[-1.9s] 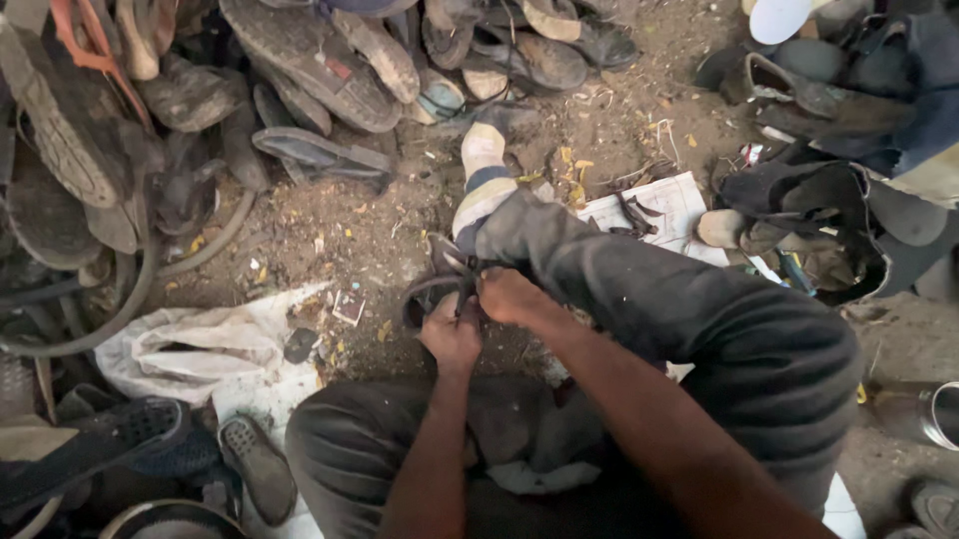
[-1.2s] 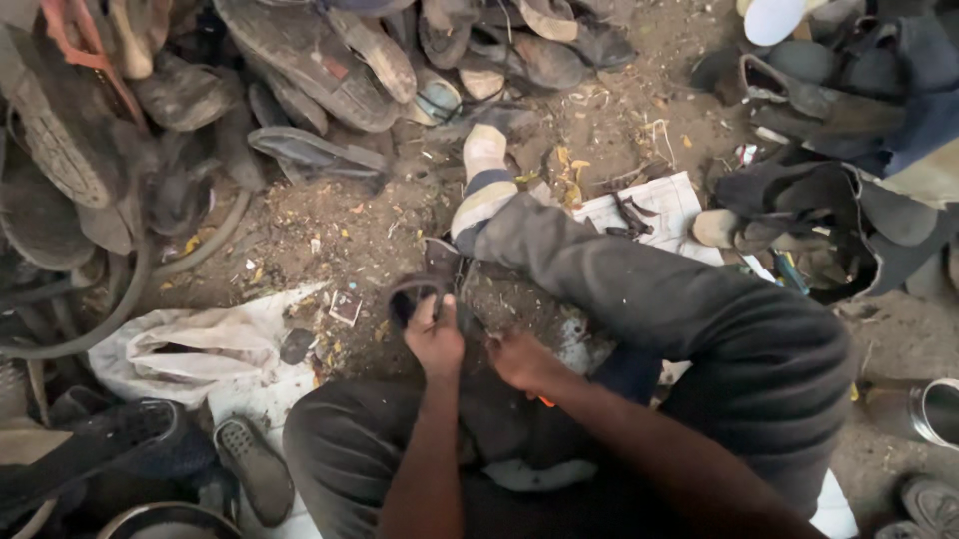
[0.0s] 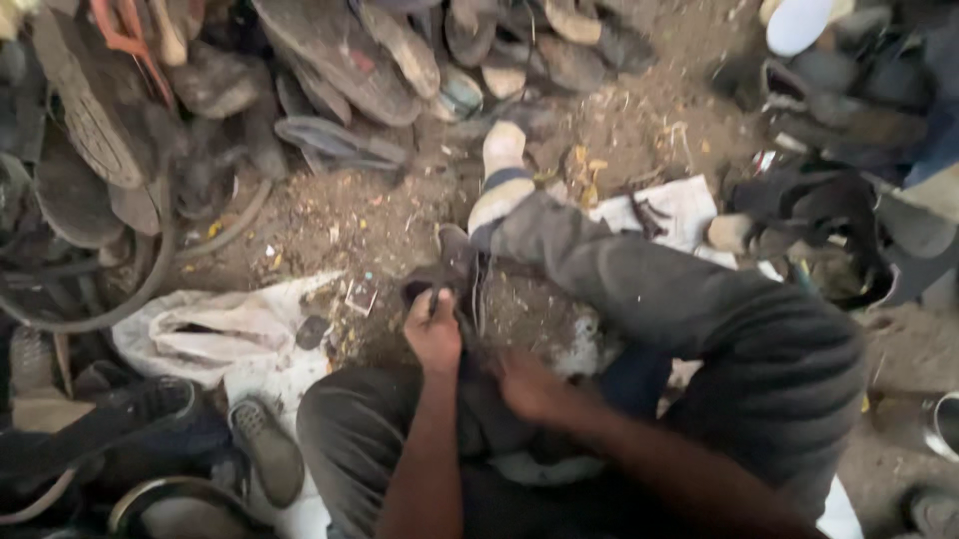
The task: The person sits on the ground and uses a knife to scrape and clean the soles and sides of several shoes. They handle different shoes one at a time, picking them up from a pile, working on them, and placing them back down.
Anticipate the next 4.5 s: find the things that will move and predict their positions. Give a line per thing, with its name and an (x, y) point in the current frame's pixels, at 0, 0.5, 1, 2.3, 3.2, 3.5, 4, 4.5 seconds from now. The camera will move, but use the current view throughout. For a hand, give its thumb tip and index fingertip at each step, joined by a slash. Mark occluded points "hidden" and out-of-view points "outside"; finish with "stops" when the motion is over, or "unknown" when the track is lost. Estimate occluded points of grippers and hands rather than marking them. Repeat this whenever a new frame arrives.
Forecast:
knife with orange handle: (494, 367) (509, 360) (521, 379) (524, 408) (499, 320) (451, 300) (429, 304) (483, 312)
dark brown shoe: (447, 279) (443, 279) (465, 288) (469, 309) (461, 305) (450, 302) (457, 304) (450, 323)
left hand: (445, 288)/(446, 289) (479, 352)/(463, 323) (500, 333)/(490, 330) (451, 340)/(403, 316) (451, 312)/(439, 314) (443, 314)/(435, 317) (431, 316)/(424, 321) (418, 355)/(416, 359)
right hand: (491, 361)/(483, 345) (506, 360)/(503, 352) (520, 400)/(512, 376) (532, 456)/(523, 438) (492, 327)/(486, 314) (466, 327)/(461, 315) (462, 342)/(453, 325) (486, 387)/(485, 382)

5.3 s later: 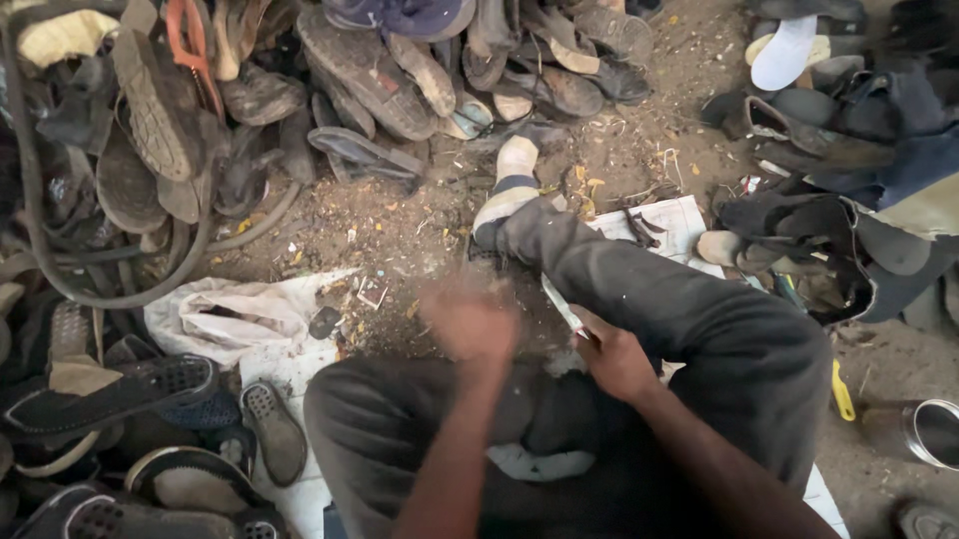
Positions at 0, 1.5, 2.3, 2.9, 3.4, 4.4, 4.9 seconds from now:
knife with orange handle: (566, 311) (527, 309) (528, 339) (499, 321) (480, 310) (472, 364) hidden
black leather shoe: (367, 154) (417, 279) (449, 274) (457, 275) (452, 263) (458, 270) (497, 269)
left hand: (510, 292)/(474, 274) (426, 318)/(421, 306) (467, 295)/(455, 288) (465, 293)/(445, 292) (457, 285)/(442, 293) (451, 266)/(441, 270) (518, 299)/(502, 305)
right hand: (577, 343)/(578, 313) (535, 339)/(532, 302) (532, 357)/(532, 345) (508, 344)/(503, 325) (486, 327)/(486, 335) (471, 361)/(468, 356) (512, 355)/(510, 345)

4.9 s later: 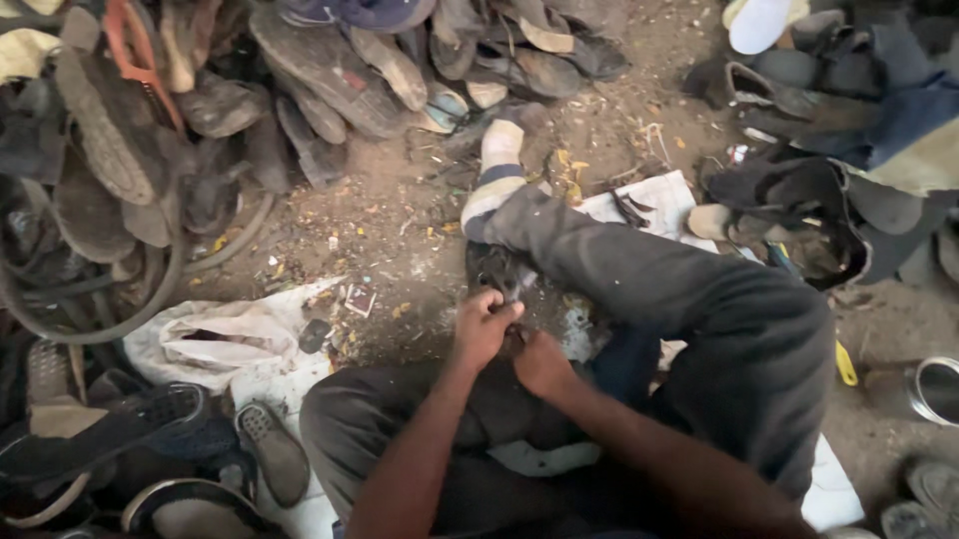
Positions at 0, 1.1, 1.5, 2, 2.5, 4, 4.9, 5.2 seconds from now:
knife with orange handle: hidden (522, 363) (518, 365) (515, 312) (509, 357) (486, 318) (494, 358) (499, 341)
black leather shoe: (491, 279) (502, 285) (503, 286) (440, 318) (446, 306) (449, 300) (452, 297) (467, 280)
left hand: (517, 306)/(500, 313) (496, 294)/(498, 299) (500, 344)/(514, 327) (500, 295)/(489, 293) (483, 269)/(475, 268) (460, 276)/(459, 280) (436, 270)/(426, 263) (468, 325)/(457, 312)
right hand: (516, 362)/(513, 351) (519, 379)/(519, 369) (515, 371)/(518, 375) (523, 315)/(523, 306) (526, 374)/(527, 375) (489, 331)/(493, 333) (502, 369)/(504, 358) (507, 354)/(511, 348)

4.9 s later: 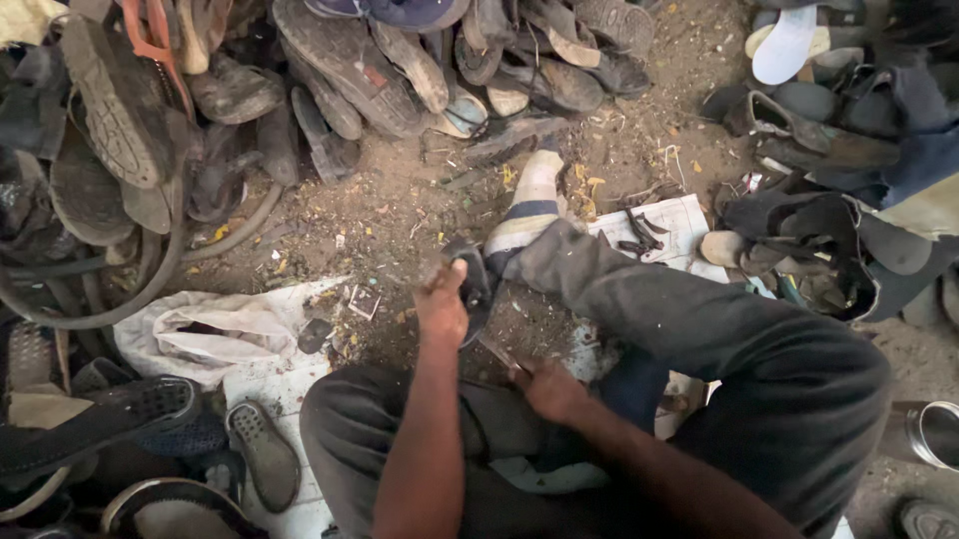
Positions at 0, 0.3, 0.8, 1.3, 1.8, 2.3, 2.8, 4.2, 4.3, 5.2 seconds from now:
knife with orange handle: (505, 356) (511, 339) (516, 364) (510, 420) (574, 362) (547, 370) (541, 349) (501, 344) (504, 346) (552, 347)
black leather shoe: (469, 292) (485, 276) (498, 270) (506, 289) (518, 297) (515, 298) (486, 311) (453, 351) (452, 350) (428, 337)
left hand: (456, 263)/(445, 254) (483, 321)/(473, 308) (501, 321)/(494, 311) (507, 308)/(511, 297) (523, 322)/(520, 297) (518, 328)/(510, 312) (500, 321)/(488, 323) (477, 362)/(478, 362) (482, 364)/(479, 360) (481, 326)/(462, 327)
right hand: (513, 368)/(514, 356) (518, 353)/(521, 346) (524, 379)/(522, 373) (538, 472)/(538, 466) (564, 382)/(564, 373) (547, 379)/(543, 370) (552, 382)/(552, 368) (514, 369)/(505, 336) (533, 378)/(518, 351) (579, 384)/(568, 368)

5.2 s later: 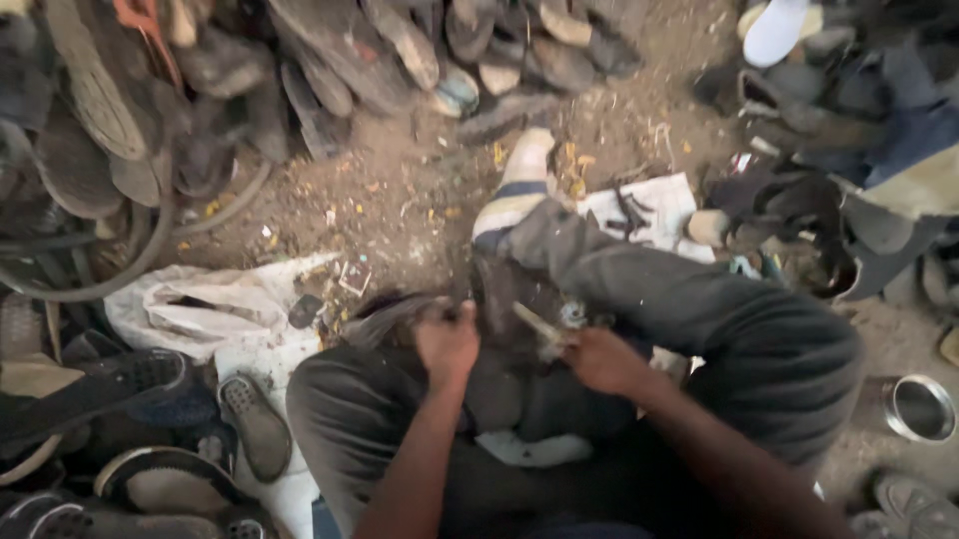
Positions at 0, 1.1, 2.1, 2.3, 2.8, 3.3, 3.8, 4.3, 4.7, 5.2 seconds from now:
knife with orange handle: (542, 326) (542, 324) (529, 298) (528, 325) (517, 296) (548, 300) (505, 299) (497, 302) (491, 312) (474, 303)
black leather shoe: (420, 316) (598, 173) hidden hidden hidden hidden hidden hidden hidden hidden
dusty gray sneaker: (337, 52) (337, 52) (337, 52) (337, 52) (406, 208) (451, 253) (455, 241) (452, 244) (453, 247) (452, 252)
left hand: (473, 305)/(454, 306) (644, 227)/(635, 213) (370, 223)/(361, 246) (397, 95)/(366, 107) (405, 278)/(356, 243) (441, 302)/(439, 289) (450, 297)/(448, 288) (453, 304)/(454, 294) (448, 299)/(444, 301) (454, 297)/(452, 289)
right hand: (568, 362)/(557, 347) (544, 343)/(543, 332) (547, 332)/(548, 326) (543, 350)/(542, 332) (536, 329)/(536, 318) (559, 345)/(561, 314) (530, 333)/(517, 309) (511, 336)/(501, 315) (505, 336)/(493, 315) (486, 331)/(477, 320)

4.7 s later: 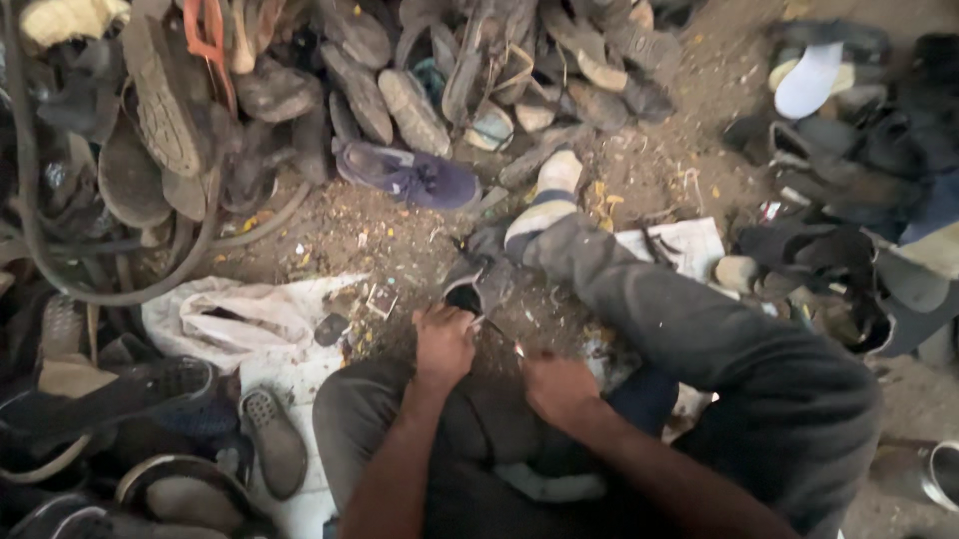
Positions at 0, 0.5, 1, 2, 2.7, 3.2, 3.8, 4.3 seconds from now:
knife with orange handle: (511, 343) (494, 334) (535, 366) hidden hidden (530, 337) (529, 373) (549, 332)
dusty gray sneaker: (477, 279) (477, 283) (512, 284) (581, 289) (542, 279) (519, 285) (497, 289) (519, 271)
left hand: (470, 328)/(466, 330) (476, 326)/(474, 318) (527, 325)/(522, 324) (590, 330)/(591, 307) (534, 301)/(525, 290) (519, 294)/(512, 296) (510, 268)/(507, 271) (536, 283)/(497, 282)
right hand: (524, 366)/(513, 345) (504, 361)/(496, 350) (538, 390)/(533, 381) (545, 368)/(542, 361) (544, 341)/(545, 336) (533, 371)/(531, 364) (532, 397)/(532, 387) (541, 337)/(549, 343)

